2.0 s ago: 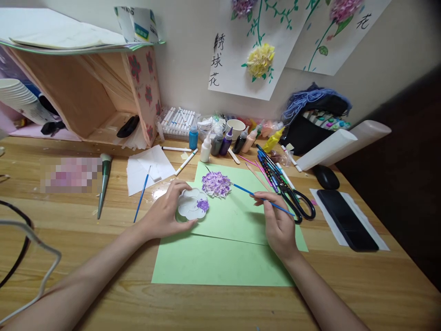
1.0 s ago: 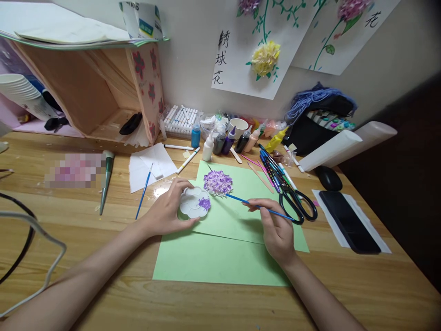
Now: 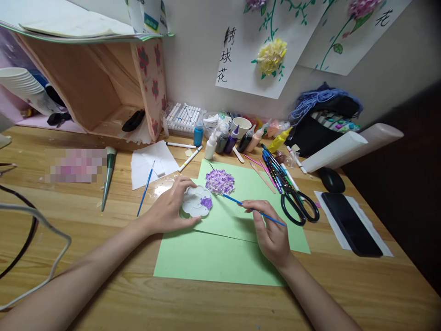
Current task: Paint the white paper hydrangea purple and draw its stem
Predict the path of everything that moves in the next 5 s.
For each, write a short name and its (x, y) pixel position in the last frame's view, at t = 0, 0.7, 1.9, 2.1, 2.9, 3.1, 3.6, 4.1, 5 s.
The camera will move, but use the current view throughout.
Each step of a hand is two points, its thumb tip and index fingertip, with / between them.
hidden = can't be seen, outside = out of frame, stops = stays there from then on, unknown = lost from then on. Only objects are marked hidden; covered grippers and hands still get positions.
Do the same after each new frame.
right hand: (255, 213)/(245, 208) (259, 212)/(248, 208) (261, 209)/(250, 204) (258, 207)/(248, 203) (258, 207)/(246, 205) (262, 208)/(251, 206) (258, 209)/(246, 206) (258, 218)/(246, 217) (254, 214)/(243, 210)

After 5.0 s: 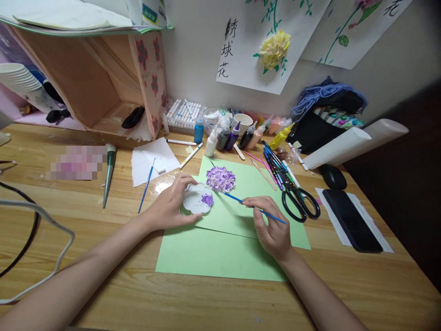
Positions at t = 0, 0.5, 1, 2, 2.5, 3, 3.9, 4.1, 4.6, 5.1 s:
blue paintbrush with wider tip: (249, 205) (249, 207) (250, 207) (260, 208) (255, 212) (263, 208) (258, 205) (254, 206) (254, 212) (272, 206)
right hand: (255, 210)/(244, 206) (253, 212)/(243, 206) (254, 211)/(244, 207) (262, 211)/(251, 207) (262, 216)/(249, 215) (266, 211)/(255, 208) (262, 207)/(250, 205) (259, 208)/(249, 207) (260, 215)/(248, 215) (276, 208)/(265, 206)

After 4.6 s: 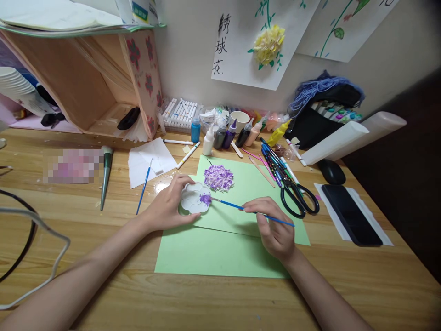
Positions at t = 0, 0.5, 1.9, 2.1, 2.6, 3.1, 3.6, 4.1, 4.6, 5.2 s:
blue paintbrush with wider tip: (252, 211) (270, 203) (258, 207) (258, 208) (261, 206) (250, 210) (266, 199) (268, 204) (264, 203) (270, 202)
right hand: (258, 213)/(245, 213) (273, 205)/(262, 204) (262, 210)/(250, 209) (261, 212)/(251, 209) (265, 211)/(254, 209) (256, 213)/(245, 212) (270, 201)/(259, 201) (270, 205)/(261, 205) (269, 207)/(259, 205) (273, 201)/(263, 203)

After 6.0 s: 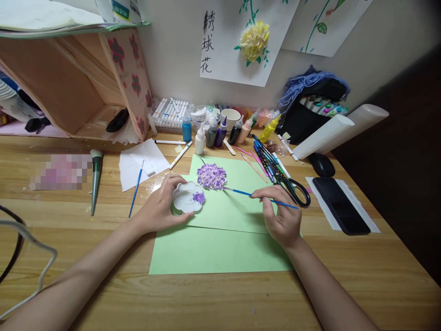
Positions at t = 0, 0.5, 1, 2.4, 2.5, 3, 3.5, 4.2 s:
blue paintbrush with wider tip: (260, 198) (245, 208) (269, 189) (246, 204) (240, 208) (241, 205) (267, 187) (266, 185)
right hand: (264, 199)/(253, 199) (250, 209)/(239, 210) (278, 189)/(267, 191) (254, 205)/(244, 206) (245, 210)/(235, 211) (247, 206)/(237, 207) (275, 186)/(264, 187) (275, 183)/(264, 184)

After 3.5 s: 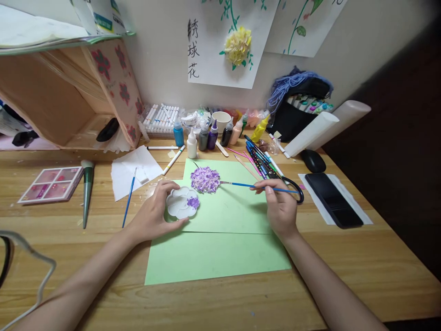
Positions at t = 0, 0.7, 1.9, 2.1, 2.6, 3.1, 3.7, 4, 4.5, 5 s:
blue paintbrush with wider tip: (258, 188) (258, 185) (235, 202) (237, 202) (251, 181) (246, 178) (222, 158) stops
white flower-shaped paint palette: (183, 203) (184, 202) (177, 221) (176, 223) (167, 203) (166, 182) stops
left hand: (186, 215)/(181, 189) (186, 215)/(180, 188) (182, 230)/(186, 200) (184, 231)/(186, 201) (176, 211)/(170, 186) (170, 197)/(164, 178) stops
right hand: (266, 186)/(256, 188) (266, 183)/(256, 184) (241, 204)/(230, 204) (244, 204)/(233, 205) (267, 181)/(261, 182) (250, 175)/(245, 178) (230, 149)/(226, 158) (232, 148)/(228, 157) stops

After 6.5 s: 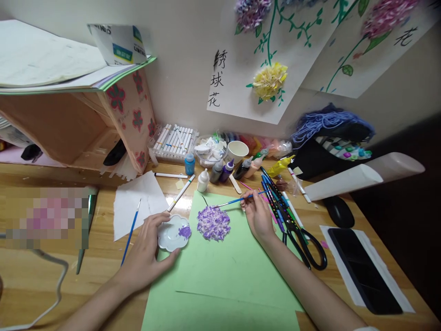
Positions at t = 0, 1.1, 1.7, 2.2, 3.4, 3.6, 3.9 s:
blue paintbrush with wider tip: (240, 200) (242, 198) (242, 200) (246, 199) (251, 200) stops
white flower-shaped paint palette: (174, 234) (174, 233) (172, 224) stops
left hand: (174, 243)/(171, 220) (175, 244)/(172, 221) (174, 249)/(175, 219) (173, 234)/(165, 211) (198, 272)/(191, 289) stops
right hand: (254, 190)/(246, 196) (255, 190)/(251, 196) (255, 191)/(249, 197) (256, 193)/(250, 198) (262, 190)/(254, 202) stops

